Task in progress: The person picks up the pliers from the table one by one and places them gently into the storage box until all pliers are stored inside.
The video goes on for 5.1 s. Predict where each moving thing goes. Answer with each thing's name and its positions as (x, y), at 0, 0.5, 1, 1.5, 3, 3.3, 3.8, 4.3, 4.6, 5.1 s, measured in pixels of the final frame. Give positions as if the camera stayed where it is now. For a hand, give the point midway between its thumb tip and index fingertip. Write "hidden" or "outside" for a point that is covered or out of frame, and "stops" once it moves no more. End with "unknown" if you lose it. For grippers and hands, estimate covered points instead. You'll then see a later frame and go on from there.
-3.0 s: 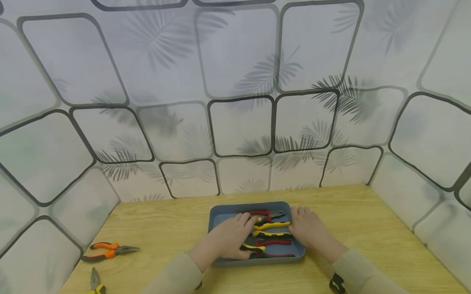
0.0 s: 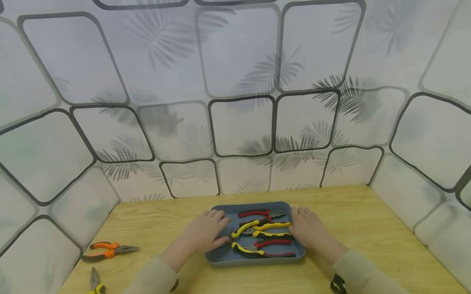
left hand: (230, 229) (225, 227) (216, 224) (205, 223) (170, 226) (162, 227) (150, 229) (141, 229) (136, 230) (129, 231)

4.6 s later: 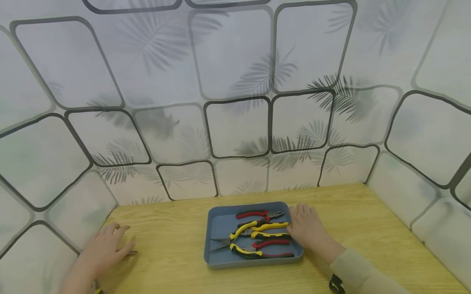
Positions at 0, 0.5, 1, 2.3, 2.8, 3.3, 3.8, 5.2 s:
left hand: (134, 233) (127, 235) (119, 241) (114, 250) (112, 253) (109, 257) (110, 258) (116, 250)

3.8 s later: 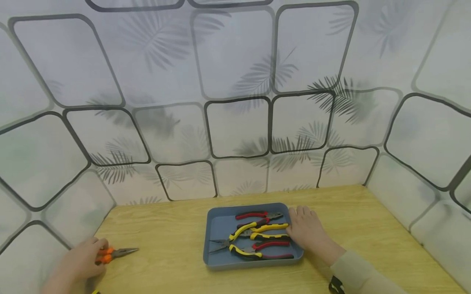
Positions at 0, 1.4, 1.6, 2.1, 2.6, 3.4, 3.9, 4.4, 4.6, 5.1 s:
orange-handled needle-nose pliers: (107, 256) (109, 250) (109, 248) (110, 246) (113, 243) (126, 235) (133, 233) (142, 231) (146, 231) (154, 231)
left hand: (107, 258) (113, 251) (113, 249) (113, 246) (117, 242) (131, 234) (138, 233) (147, 233) (150, 231) (157, 232)

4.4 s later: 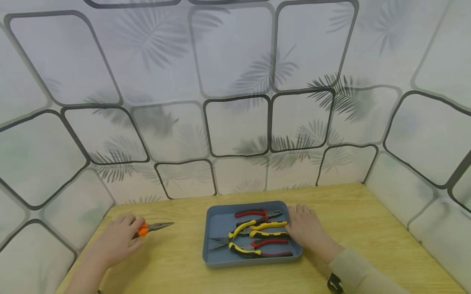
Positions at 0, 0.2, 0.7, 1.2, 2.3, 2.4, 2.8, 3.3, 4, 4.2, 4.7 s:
orange-handled needle-nose pliers: (141, 230) (145, 230) (153, 230) (162, 230) (179, 230) (181, 230) (189, 231) (199, 231) (213, 232) (218, 231) (225, 232)
left hand: (146, 232) (149, 230) (157, 231) (164, 231) (181, 232) (182, 232) (190, 232) (200, 232) (214, 231) (218, 231) (226, 232)

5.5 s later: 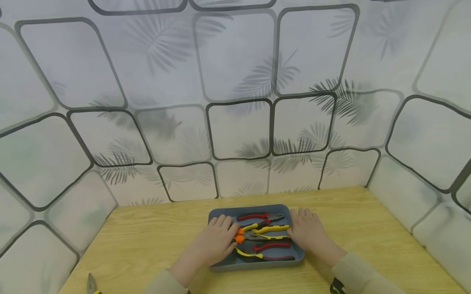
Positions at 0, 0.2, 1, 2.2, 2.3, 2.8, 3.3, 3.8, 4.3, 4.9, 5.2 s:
left hand: (238, 236) (238, 236) (238, 233) (231, 232) (230, 231) (225, 231) (217, 230) (209, 235) (205, 238) (195, 245) (191, 248)

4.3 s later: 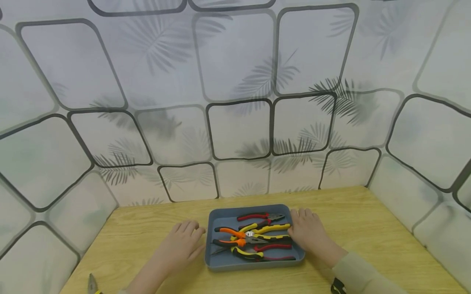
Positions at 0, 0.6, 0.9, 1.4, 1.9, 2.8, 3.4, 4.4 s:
left hand: (205, 238) (195, 245) (191, 248) (185, 253) (174, 257) (157, 266) (148, 268) (132, 274)

